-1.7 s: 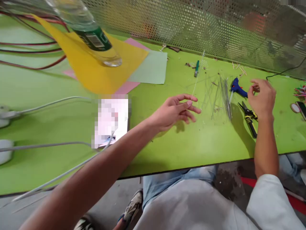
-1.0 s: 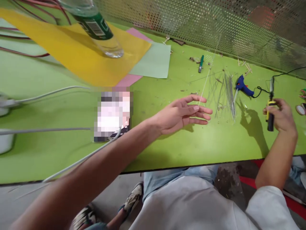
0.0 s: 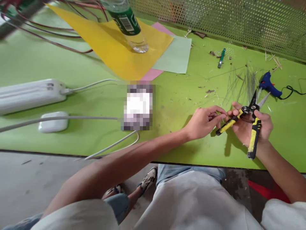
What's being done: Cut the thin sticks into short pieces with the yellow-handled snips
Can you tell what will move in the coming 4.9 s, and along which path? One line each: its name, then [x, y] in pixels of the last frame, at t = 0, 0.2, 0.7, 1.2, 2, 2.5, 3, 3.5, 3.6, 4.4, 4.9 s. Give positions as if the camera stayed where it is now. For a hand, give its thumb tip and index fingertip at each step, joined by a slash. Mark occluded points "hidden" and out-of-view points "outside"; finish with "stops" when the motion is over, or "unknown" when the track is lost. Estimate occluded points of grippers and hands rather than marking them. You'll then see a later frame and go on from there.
yellow-handled snips: [248, 117] [238, 119] [247, 117] [246, 117] [238, 125] [270, 123] [266, 124] [246, 131] [243, 131] [240, 128] [237, 127]
thin stick: hidden hidden hidden hidden [244, 94] [244, 91] [249, 90] [252, 96] [252, 102] [244, 107] [237, 105]
left hand: [226, 116]/[227, 116] [224, 114]/[228, 113] [227, 118]/[230, 116] [229, 119]/[230, 117] [222, 101]/[223, 100] [222, 100]/[224, 98] [221, 98]/[226, 97] [219, 104]/[228, 102] [222, 107]/[230, 106] [222, 110]/[229, 109] [221, 108]/[227, 108]
right hand: [254, 110]/[239, 105] [241, 113]/[229, 111] [240, 114]/[241, 109] [240, 115]/[240, 108] [237, 124]/[227, 121] [243, 128]/[260, 108] [248, 137]/[242, 132] [243, 141]/[234, 138] [240, 141]/[233, 139] [235, 136]/[230, 140] [234, 132]/[230, 143]

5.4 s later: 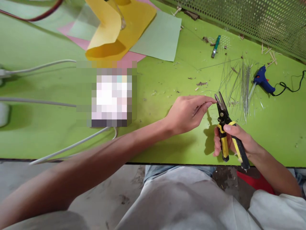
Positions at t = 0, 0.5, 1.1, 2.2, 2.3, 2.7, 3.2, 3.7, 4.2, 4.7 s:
yellow-handled snips: [226, 125] [225, 128] [225, 130] [230, 127] [232, 126] [231, 124] [248, 115] [260, 110] [249, 103] [264, 99]
thin stick: [220, 102] [221, 108] [222, 110] hidden hidden [210, 99] [199, 110] [190, 118] [191, 118] hidden
left hand: [209, 103]/[215, 104] [211, 109]/[217, 108] [214, 111]/[216, 109] [212, 97]/[213, 100] [207, 90]/[212, 92] [203, 87]/[215, 75] [198, 101]/[202, 97] [172, 121]/[184, 118] [192, 120]/[189, 119] [219, 103]/[219, 104]
right hand: [224, 126]/[215, 136] [218, 133]/[209, 136] [217, 134]/[215, 145] [226, 128]/[218, 136] [229, 128]/[218, 134] [229, 127]/[216, 132] [248, 113]/[232, 118] [244, 113]/[245, 110] [246, 112]/[245, 99] [254, 103]/[257, 93]

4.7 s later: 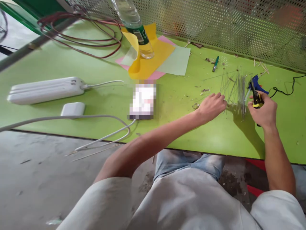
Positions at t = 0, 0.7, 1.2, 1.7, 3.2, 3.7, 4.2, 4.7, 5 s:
yellow-handled snips: [256, 99] [236, 106] [221, 109] [221, 109] [236, 108] [229, 120] [225, 122] stops
thin stick: hidden [193, 118] [193, 119] [193, 120] [212, 91] [219, 86] [216, 110] stops
left hand: [218, 104]/[219, 106] [184, 132]/[190, 129] [186, 131]/[184, 128] [185, 127]/[186, 127] [201, 106]/[199, 107] [221, 101]/[204, 107] [219, 114]/[209, 115] [219, 115]/[210, 116] [224, 116]/[212, 116]
right hand: [248, 103]/[250, 95] [228, 111]/[231, 101] [214, 114]/[213, 103] [215, 114]/[215, 102] [222, 113]/[222, 106] [218, 128]/[217, 121] [215, 129]/[217, 127] stops

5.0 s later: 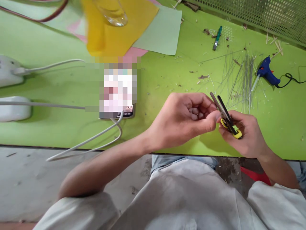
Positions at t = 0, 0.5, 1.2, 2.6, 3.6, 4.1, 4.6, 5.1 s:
yellow-handled snips: [228, 122] [227, 121] [228, 121] [223, 111] [240, 80] [211, 67] [218, 66] [218, 66]
thin stick: [220, 113] [219, 112] [219, 112] [212, 96] [168, 57] [173, 56] [181, 61] hidden
left hand: [234, 122]/[216, 121] [237, 120]/[214, 120] [236, 118]/[213, 120] [212, 100]/[207, 106] [173, 47]/[170, 69] [177, 53]/[175, 70] [186, 61]/[187, 72] [188, 61]/[186, 71]
right hand: [217, 131]/[218, 128] [218, 129]/[218, 127] [216, 129]/[217, 127] [212, 119]/[216, 120] [223, 84]/[237, 78] [202, 68]/[212, 53] [189, 86]/[193, 77] [192, 88]/[195, 81]

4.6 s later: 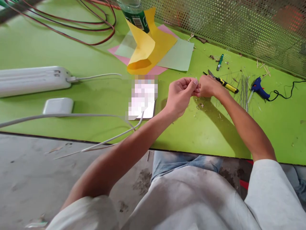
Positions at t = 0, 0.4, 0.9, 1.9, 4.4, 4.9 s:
smartphone with charging cable: [143, 99] [143, 99] [143, 99] [131, 95] [134, 101] [134, 101]
left hand: [200, 79]/[200, 86] [201, 79]/[199, 86] [201, 83]/[199, 89] [164, 77]/[161, 84] [170, 164]/[172, 156] [217, 92]/[210, 96]
right hand: [196, 97]/[199, 90] [199, 98]/[201, 93] [193, 94]/[198, 89] [196, 98]/[198, 93] [209, 106]/[212, 105] [212, 100]/[211, 99]

